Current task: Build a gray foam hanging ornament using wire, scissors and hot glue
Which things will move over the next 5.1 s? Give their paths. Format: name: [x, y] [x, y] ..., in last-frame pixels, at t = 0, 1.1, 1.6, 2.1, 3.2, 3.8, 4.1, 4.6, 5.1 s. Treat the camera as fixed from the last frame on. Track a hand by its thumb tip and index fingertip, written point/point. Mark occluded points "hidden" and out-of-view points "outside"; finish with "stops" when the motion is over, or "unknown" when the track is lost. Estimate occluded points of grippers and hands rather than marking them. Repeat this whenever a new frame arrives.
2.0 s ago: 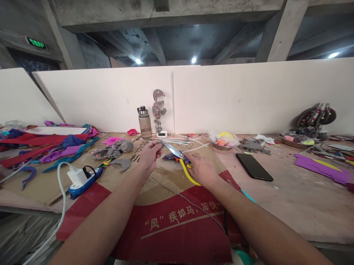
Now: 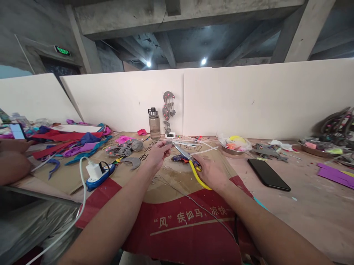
scissors with yellow and red handles: [191, 160] [199, 158] [197, 158] [207, 151] [214, 153] [220, 166] [217, 169] stops
small gray foam piece: [170, 144] [171, 145] [171, 145] hidden [185, 176] [177, 162] [174, 166] [170, 168] [165, 171]
thin gray wire: [194, 201] [194, 201] [194, 201] [194, 201] [194, 201] [194, 201] [194, 201] [151, 176] [178, 148]
left hand: [174, 145]/[171, 145] [172, 146]/[170, 145] [175, 145]/[171, 147] [185, 168]/[186, 165] [183, 182]/[185, 174] [177, 166]/[177, 159] [172, 169]/[175, 163] [156, 142]/[157, 145] [160, 146]/[159, 154]
right hand: [197, 167]/[193, 158] [201, 163]/[197, 158] [197, 165]/[195, 153] [209, 158]/[208, 150] [215, 159]/[216, 152] [226, 173]/[227, 169] [220, 164]/[221, 160] [157, 177]/[159, 175] [194, 141]/[198, 145]

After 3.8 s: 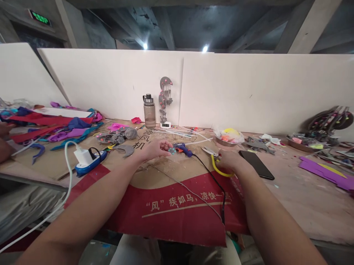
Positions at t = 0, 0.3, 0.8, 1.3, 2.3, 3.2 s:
small gray foam piece: [172, 151] [169, 155] [165, 157] [159, 159] [165, 155] [87, 89]
thin gray wire: [184, 186] [184, 186] [145, 163] [174, 137] [167, 204] [166, 204]
left hand: [172, 154]/[172, 148] [167, 158]/[170, 152] [151, 130]/[152, 133] [155, 133]/[154, 142] [166, 161]/[166, 160] [89, 78]/[104, 79]
right hand: [219, 163]/[220, 159] [213, 154]/[215, 150] [150, 165]/[153, 163] [190, 130]/[194, 134] [170, 178]/[166, 165] outside

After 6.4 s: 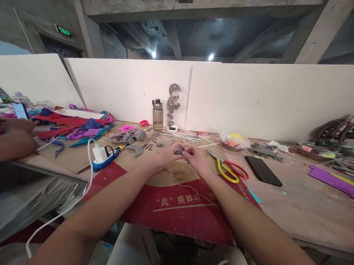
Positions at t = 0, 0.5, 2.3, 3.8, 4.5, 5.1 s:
small gray foam piece: [179, 151] hidden [143, 125] [153, 127] [172, 135] [170, 137]
thin gray wire: [180, 184] [184, 185] [192, 186] [214, 185] [166, 166] [175, 162]
right hand: [183, 153]/[185, 153] [188, 149]/[190, 150] unknown

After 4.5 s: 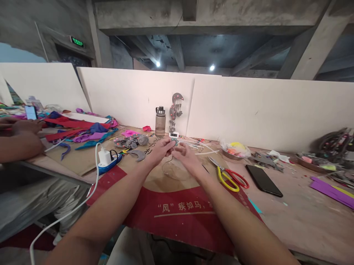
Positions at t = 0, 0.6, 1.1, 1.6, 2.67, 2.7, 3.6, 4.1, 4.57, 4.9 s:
small gray foam piece: [175, 142] [173, 143] [175, 148] [176, 151] [179, 155] stops
thin gray wire: [169, 172] [177, 169] [188, 174] [189, 176] [188, 179] stops
left hand: [177, 143]/[172, 148] [176, 143]/[171, 149] [178, 149]/[175, 153] [180, 152]/[179, 152] [182, 156]/[183, 157] [182, 156]/[182, 157] [179, 155]/[177, 153] [180, 156]/[179, 156] [181, 155]/[179, 155] [182, 155]/[182, 152]
right hand: [173, 152]/[177, 144] [183, 152]/[182, 156] [186, 149]/[184, 152] [185, 149]/[184, 151] [185, 159]/[182, 149] [185, 159]/[182, 149] [188, 150]/[186, 153] [186, 153]/[184, 156] [185, 153]/[182, 154] [184, 151]/[182, 152]

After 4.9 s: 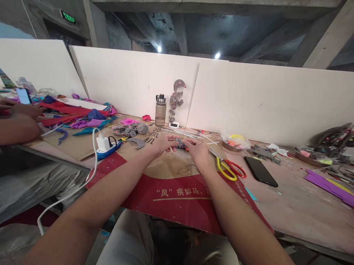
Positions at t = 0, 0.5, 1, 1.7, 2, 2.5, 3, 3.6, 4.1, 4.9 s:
small gray foam piece: [179, 142] [181, 143] [179, 141] [175, 139] [178, 142] [180, 143] [182, 142] [175, 139] [175, 136] [172, 136]
left hand: [181, 144]/[182, 140] [183, 144]/[181, 142] [179, 139]/[176, 140] [177, 136]/[174, 138] [177, 140]/[177, 140] [179, 140]/[179, 142] [184, 144]/[184, 143] [176, 137]/[174, 138] [176, 133]/[174, 135] [175, 137]/[172, 137]
right hand: [183, 140]/[182, 141] [184, 141]/[183, 143] [184, 141]/[182, 143] [182, 143]/[180, 146] [180, 142]/[183, 138] [182, 142]/[183, 143] [185, 141]/[185, 142] [180, 142]/[177, 146] [178, 146]/[176, 150] [193, 146]/[196, 147]

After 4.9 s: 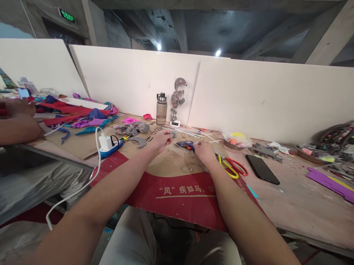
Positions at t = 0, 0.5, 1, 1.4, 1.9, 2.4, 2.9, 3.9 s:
blue hot glue gun: [186, 146] [188, 146] [190, 138] [192, 129] [188, 132] [186, 133] [186, 133] [191, 134]
left hand: [176, 135]/[174, 136] [177, 134]/[173, 135] [175, 134]/[170, 135] [174, 134]/[169, 135] [173, 133]/[168, 135] stops
right hand: [194, 144]/[198, 145] [193, 150]/[194, 151] unknown

